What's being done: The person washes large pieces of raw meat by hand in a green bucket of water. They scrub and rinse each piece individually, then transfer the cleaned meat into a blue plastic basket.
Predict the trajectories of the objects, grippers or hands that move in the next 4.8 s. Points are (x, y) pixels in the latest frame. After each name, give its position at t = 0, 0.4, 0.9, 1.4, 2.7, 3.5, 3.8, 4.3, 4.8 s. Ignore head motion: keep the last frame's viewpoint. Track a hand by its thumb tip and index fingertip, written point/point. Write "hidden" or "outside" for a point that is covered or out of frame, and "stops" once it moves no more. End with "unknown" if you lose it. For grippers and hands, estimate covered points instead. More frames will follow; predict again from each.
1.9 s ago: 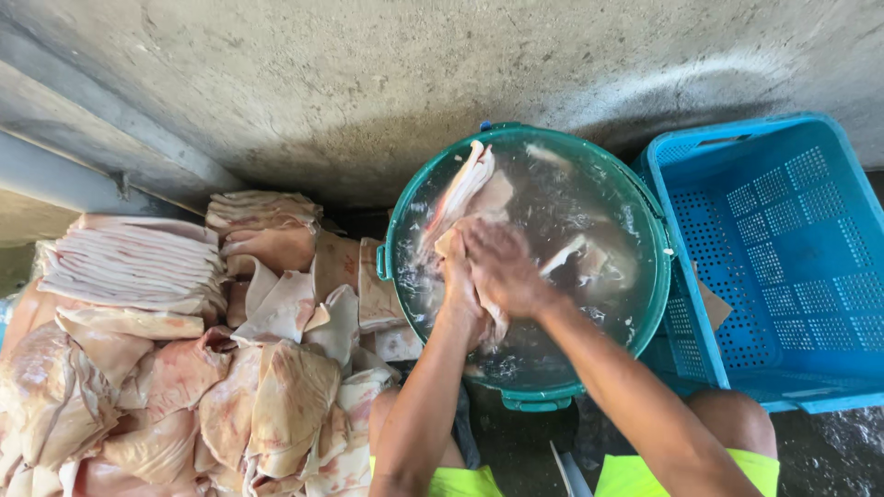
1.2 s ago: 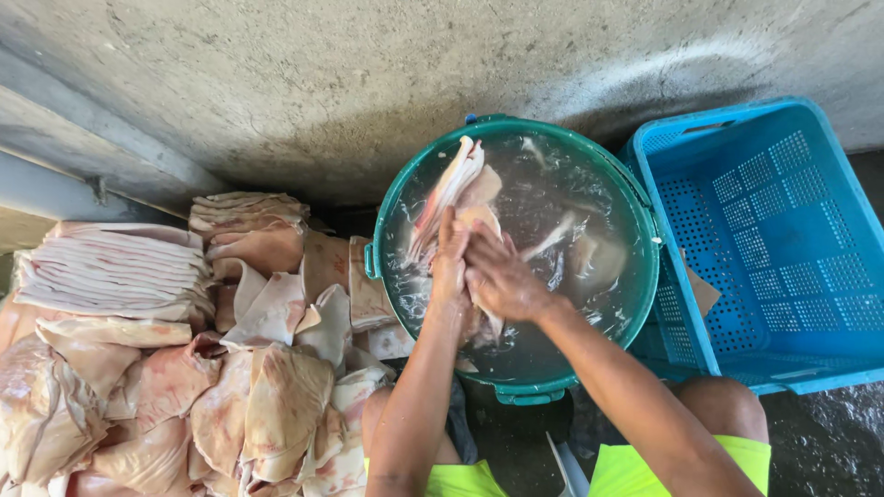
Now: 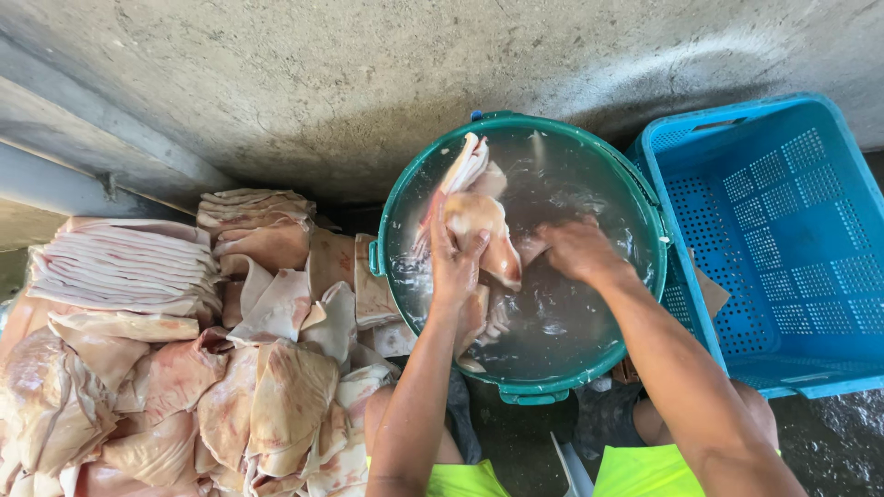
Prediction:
bunch of small pork skin pieces: (481, 232) (481, 221) (488, 232) (477, 258) (483, 250) (479, 266) (478, 260) (485, 254) (476, 233)
left hand: (484, 235)/(444, 200) (512, 248)/(497, 224) (488, 235)/(493, 240) (458, 223)/(481, 217) (472, 224)/(487, 221) (488, 257)/(492, 240) (469, 238)/(471, 216) (476, 229)/(473, 213) (484, 237)/(472, 215)
right hand: (553, 252)/(537, 235) (582, 161)/(579, 158) (564, 165)/(557, 155) (494, 300)/(468, 269) (493, 231)/(492, 207) (472, 232)/(465, 214) (470, 236)/(467, 206) (499, 217)/(503, 199) (550, 330)/(553, 320)

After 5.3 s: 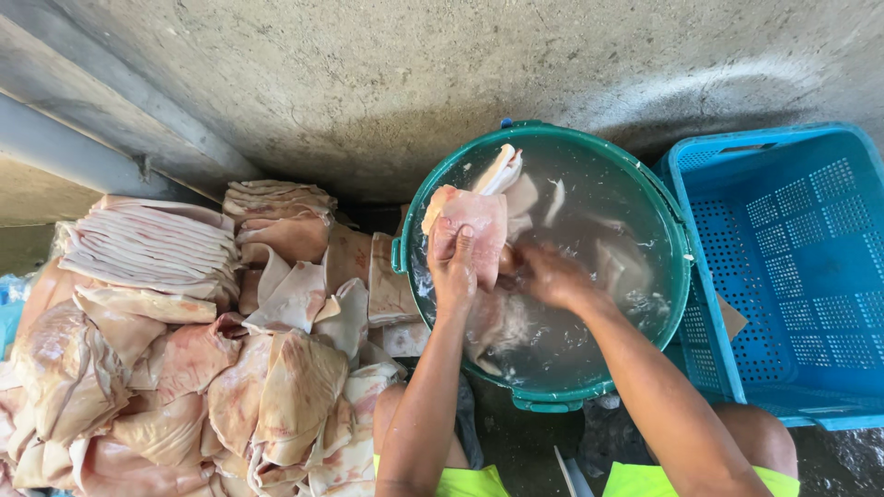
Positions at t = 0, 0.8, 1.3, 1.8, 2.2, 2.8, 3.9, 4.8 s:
bunch of small pork skin pieces: (472, 228) (506, 249) (503, 261) (498, 238) (510, 258) (546, 198) (554, 242) (583, 240)
left hand: (466, 230)/(449, 210) (489, 232)/(489, 216) (497, 232)/(488, 217) (505, 245)/(470, 232) (510, 256)/(470, 217) (527, 230)/(515, 198) (540, 253)/(526, 217) (566, 258)/(553, 226)
right hand: (519, 288)/(520, 249) (557, 189)/(553, 194) (509, 248)/(510, 211) (518, 264)/(511, 215) (516, 230)/(521, 219) (556, 232)/(561, 186) (549, 262)/(562, 222) (580, 269)/(600, 228)

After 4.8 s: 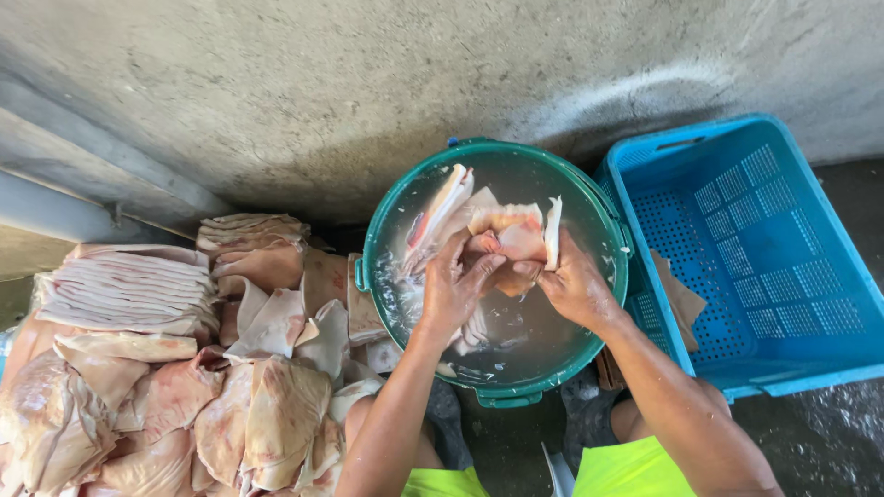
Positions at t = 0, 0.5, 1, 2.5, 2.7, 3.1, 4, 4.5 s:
bunch of small pork skin pieces: (515, 240) (709, 209) (716, 283) (687, 295) stops
smooth tan pork skin slab: hidden hidden hidden hidden hidden hidden (558, 290) (486, 277)
left hand: (502, 258)/(488, 230) (685, 227)/(669, 193) (718, 276)/(701, 261) (666, 221)/(661, 192) (549, 237)/(548, 210) (441, 278)/(438, 251) (491, 301)/(476, 269) (491, 294)/(430, 244)
right hand: (517, 267)/(531, 228) (705, 240)/(716, 212) (741, 281)/(765, 258) (674, 225)/(672, 209) (565, 236)/(565, 224) (482, 242)/(495, 209) (536, 267)/(535, 252) (451, 220)/(458, 211)

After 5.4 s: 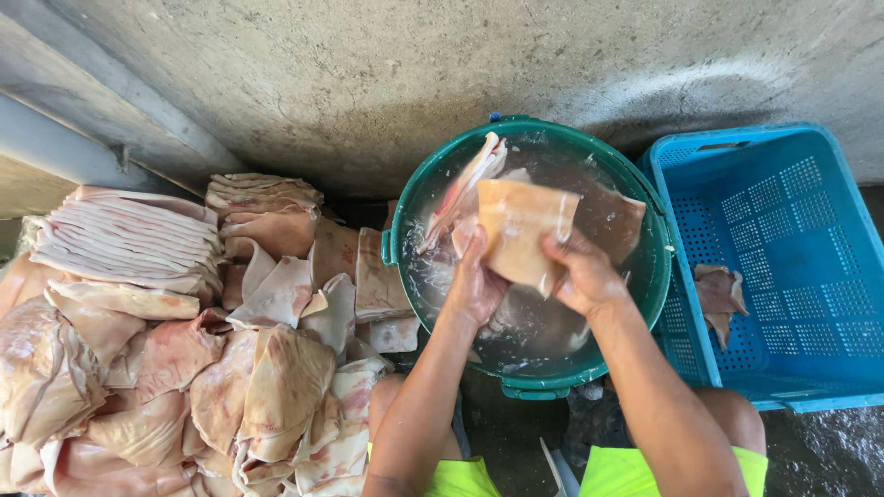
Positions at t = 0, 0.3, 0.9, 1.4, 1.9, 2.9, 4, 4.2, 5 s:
smooth tan pork skin slab: (525, 232) (475, 225) (501, 255) (499, 268) (514, 278) (511, 256) (510, 258) (508, 260) hidden
streaked tan pork skin slab: (612, 221) (612, 221) (612, 221) (612, 221) (612, 221) hidden (592, 241) (573, 211) (518, 244)
left hand: (480, 232)/(500, 222) (482, 241)/(475, 217) (495, 266)/(485, 228) (486, 254)/(487, 240) (493, 279)/(504, 253) (497, 251)/(495, 235) (493, 246)/(496, 235) (488, 241)/(492, 229) (487, 266)/(476, 239)
right hand: (546, 244)/(540, 221) (507, 250)/(521, 208) (499, 230)/(508, 201) (489, 237)/(482, 213) (477, 244)/(469, 225) (596, 253)/(596, 250) (585, 227)/(579, 193) (607, 207)/(605, 150) (493, 238)/(487, 215)

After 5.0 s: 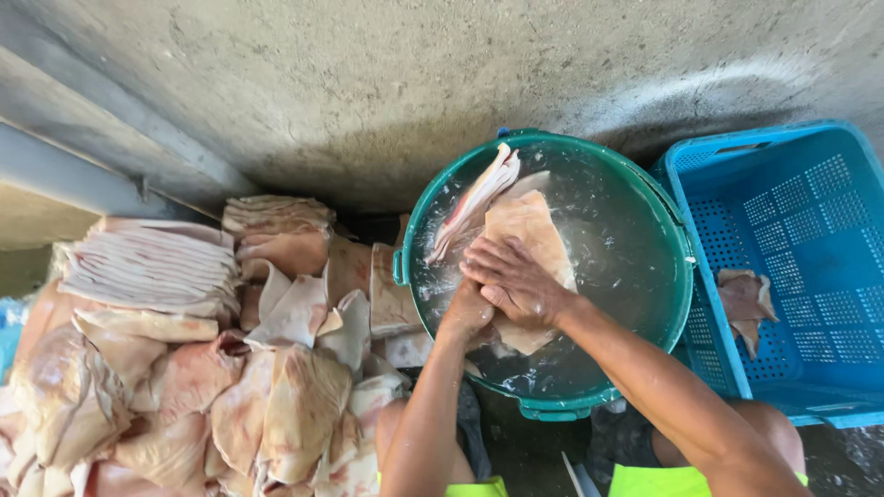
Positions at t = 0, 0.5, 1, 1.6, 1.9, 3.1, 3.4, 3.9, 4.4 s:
streaked tan pork skin slab: (529, 262) (532, 290) (525, 263) (493, 252) (473, 241) (529, 272) (522, 270) (520, 269) (507, 284)
pale pink folded pork skin: hidden hidden hidden (564, 258) (563, 219) (576, 214) (571, 235) (568, 229) (581, 235)
left hand: (499, 281)/(488, 253) (509, 274)/(499, 246) (515, 273)/(499, 257) (467, 253)/(455, 235) (452, 249)/(445, 230) (509, 274)/(500, 251) (500, 271)/(492, 254) (499, 271)/(492, 253) (492, 268)/(487, 246)
right hand: (504, 253)/(497, 229) (515, 233)/(518, 222) (546, 237)/(554, 221) (564, 290)/(564, 252) (568, 252)/(584, 218) (567, 238)/(570, 219) (566, 248)/(566, 222) (575, 259)/(577, 248) (522, 252)/(526, 226)

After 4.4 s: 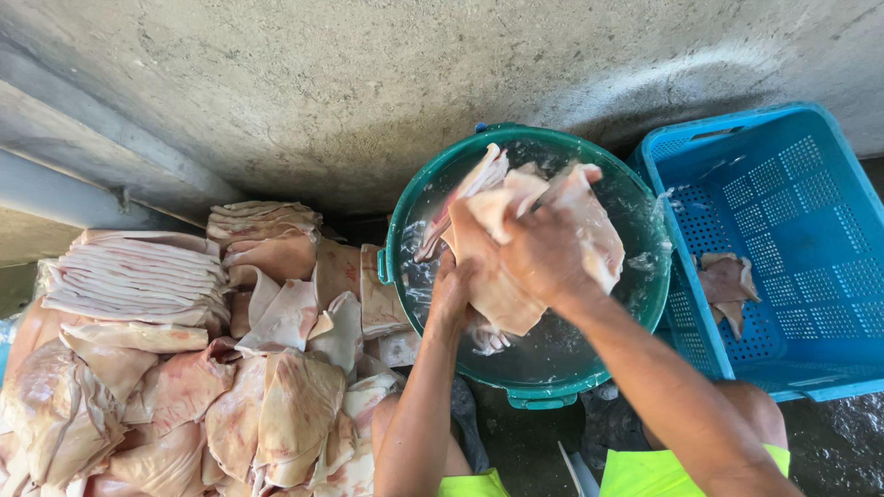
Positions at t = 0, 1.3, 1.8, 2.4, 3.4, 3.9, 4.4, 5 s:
streaked tan pork skin slab: (493, 273) (479, 253) (492, 260) (499, 261) (481, 243) stops
pale pink folded pork skin: (564, 221) (581, 221) (548, 224) (563, 214) (583, 230) (576, 238) (575, 251) (544, 221)
left hand: (478, 259)/(473, 237) (465, 252)/(438, 238) (487, 270)/(473, 241) (478, 264)/(474, 229) (569, 249)/(566, 209) (560, 275)/(560, 252) (550, 291)/(551, 282) (505, 181)/(514, 169)
right hand: (507, 241)/(509, 215) (606, 203)/(614, 191) (513, 262)/(512, 251) (520, 223)/(536, 203) (620, 207)/(593, 200) (565, 245)/(553, 240) (593, 195)/(588, 192) (599, 204)/(578, 192)

